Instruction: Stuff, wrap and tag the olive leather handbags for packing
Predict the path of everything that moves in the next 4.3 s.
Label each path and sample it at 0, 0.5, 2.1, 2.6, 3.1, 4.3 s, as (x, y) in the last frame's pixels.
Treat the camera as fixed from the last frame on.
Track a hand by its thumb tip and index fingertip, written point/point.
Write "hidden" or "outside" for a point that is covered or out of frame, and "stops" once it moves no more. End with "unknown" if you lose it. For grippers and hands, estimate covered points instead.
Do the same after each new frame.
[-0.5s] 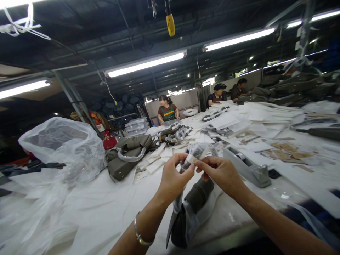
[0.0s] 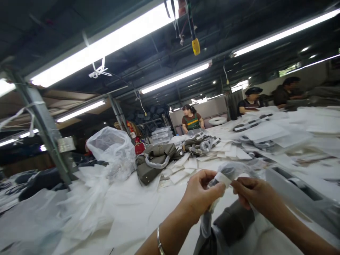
olive leather handbag with wrapped handle: (229, 223) (233, 229) hidden (220, 231) stops
brown and white hang tag on string: hidden hidden hidden hidden (247, 159) outside
left hand: (227, 186)/(223, 180) (233, 192)/(230, 176) unknown
right hand: (228, 183)/(237, 197) (233, 176)/(230, 171) (259, 180)/(253, 178) (242, 170)/(245, 167) (246, 160)/(246, 163) (280, 233)/(275, 228)

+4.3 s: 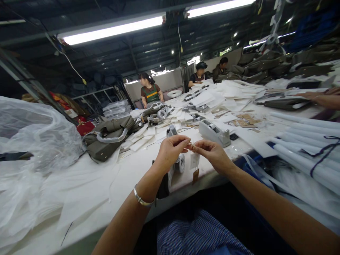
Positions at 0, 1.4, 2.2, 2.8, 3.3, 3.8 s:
brown and white hang tag on string: (195, 170) (199, 167) (186, 170) (194, 169) (191, 160) (175, 168)
left hand: (192, 141)/(192, 142) (198, 142)/(195, 134) (193, 139)/(194, 136) (186, 132)/(186, 127) (177, 130)/(176, 124) (160, 153)/(162, 153)
right hand: (194, 148)/(193, 148) (197, 154)/(195, 135) (200, 158)/(192, 151) (194, 174)/(188, 159) (187, 150)/(182, 149) (172, 164)/(177, 174)

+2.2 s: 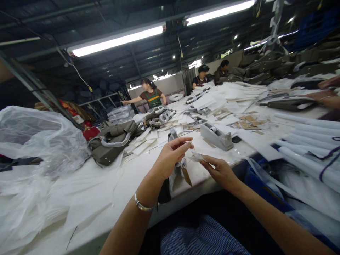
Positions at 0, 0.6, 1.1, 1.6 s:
brown and white hang tag on string: (186, 174) (194, 173) (190, 164) (176, 172)
left hand: (191, 143)/(193, 140) (184, 137)/(184, 132) (175, 135)/(175, 129) (161, 157)/(163, 157)
right hand: (200, 162)/(193, 155) (194, 179)/(188, 163) (186, 154)/(182, 153) (173, 168)/(178, 179)

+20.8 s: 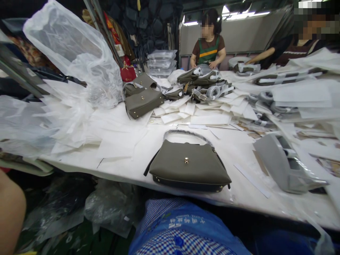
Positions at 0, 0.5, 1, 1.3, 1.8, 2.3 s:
olive leather handbag with wrapped handle: (188, 164) (188, 164) (188, 164) (191, 157) (189, 158) (189, 155)

